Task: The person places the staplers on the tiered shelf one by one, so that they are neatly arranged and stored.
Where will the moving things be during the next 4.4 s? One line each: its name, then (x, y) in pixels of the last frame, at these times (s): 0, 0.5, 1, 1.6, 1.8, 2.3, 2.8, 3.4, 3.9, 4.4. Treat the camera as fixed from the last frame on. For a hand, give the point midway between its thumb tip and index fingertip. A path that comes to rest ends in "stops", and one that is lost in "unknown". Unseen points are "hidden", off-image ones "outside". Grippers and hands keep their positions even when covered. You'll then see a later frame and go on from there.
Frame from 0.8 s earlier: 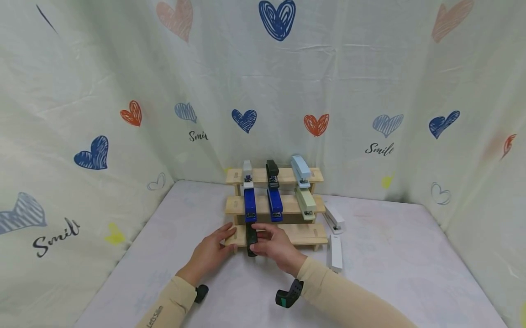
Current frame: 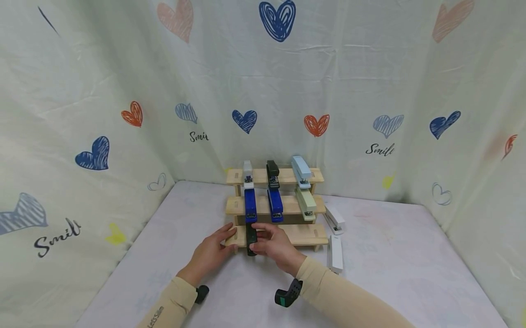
right hand: (248, 238) (248, 239) (248, 238) (248, 239) (250, 240) (304, 237) (339, 250) stops

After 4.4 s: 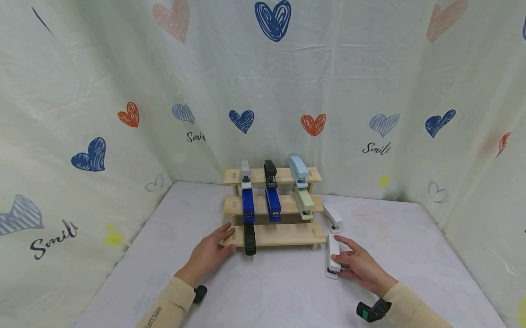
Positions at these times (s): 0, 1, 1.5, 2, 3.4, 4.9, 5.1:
white stapler: (333, 255) (332, 256) (338, 256) (335, 251) (279, 244) (277, 239) (277, 239)
right hand: (333, 249) (333, 250) (339, 248) (335, 245) (275, 239) stops

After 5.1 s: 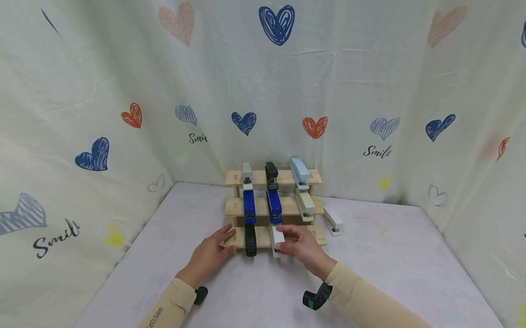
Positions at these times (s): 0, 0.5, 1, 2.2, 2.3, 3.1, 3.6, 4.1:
white stapler: (333, 220) (333, 220) (333, 220) (331, 219) (331, 219) (332, 220) (333, 222) (344, 229)
right hand: (273, 238) (273, 238) (284, 242) (334, 219) (334, 219) (332, 219) (336, 221) (348, 228)

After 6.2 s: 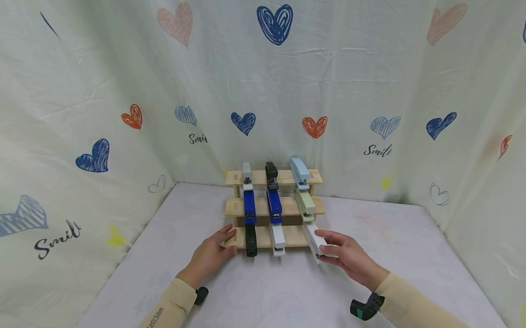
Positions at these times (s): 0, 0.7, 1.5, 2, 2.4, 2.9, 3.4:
right hand: (317, 242) (312, 238) (309, 234) stops

